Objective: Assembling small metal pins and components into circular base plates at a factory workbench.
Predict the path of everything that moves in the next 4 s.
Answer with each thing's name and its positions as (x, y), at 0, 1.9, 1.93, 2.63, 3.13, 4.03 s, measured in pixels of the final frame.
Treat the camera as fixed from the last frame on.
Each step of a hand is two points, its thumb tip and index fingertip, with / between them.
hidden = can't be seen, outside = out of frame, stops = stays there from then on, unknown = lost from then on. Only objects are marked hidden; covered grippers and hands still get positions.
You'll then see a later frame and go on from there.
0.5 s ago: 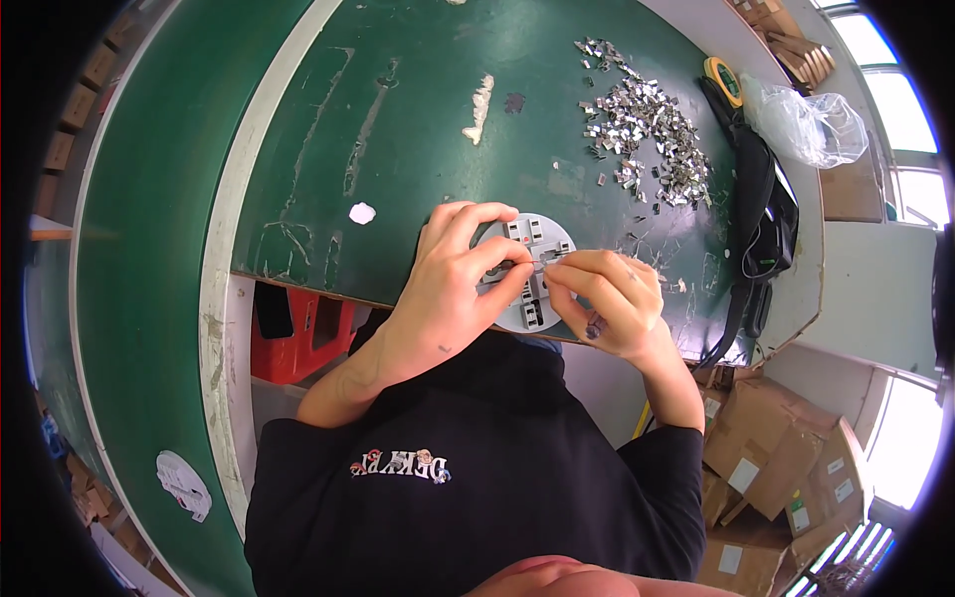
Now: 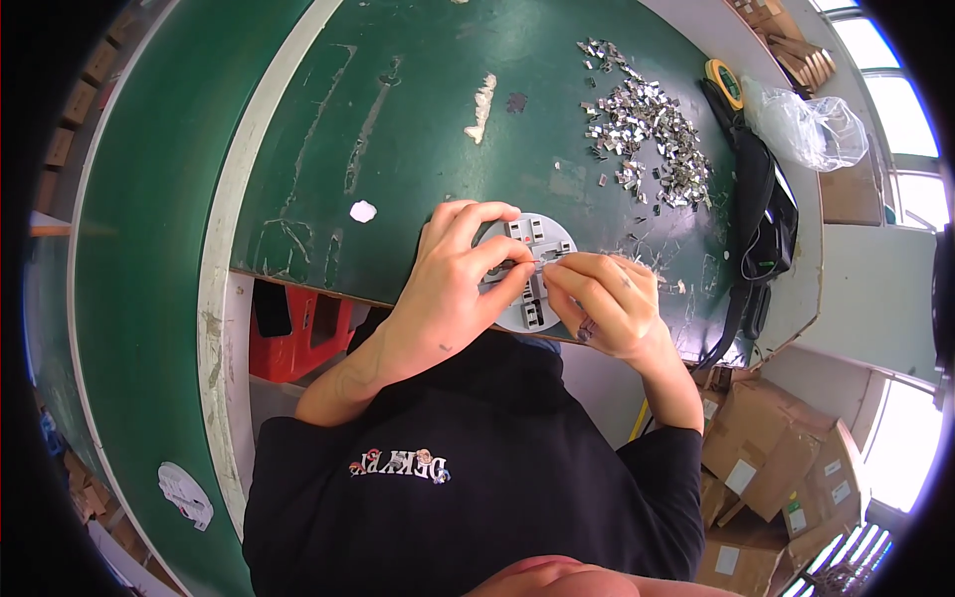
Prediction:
round gray base plate: hidden (516, 275) (515, 276) (523, 271) (518, 277) (166, 138)
small purple-handled tool: (588, 330) (555, 291) (554, 292) (655, 279) (652, 281) (659, 203)
small metal pin: (539, 264) (516, 264) (515, 264) hidden hidden hidden
right hand: (562, 274)/(553, 270) (544, 272)/(533, 267) (544, 270)/(534, 267) (618, 242)/(609, 301) (619, 235)/(603, 290) (629, 184)/(626, 186)

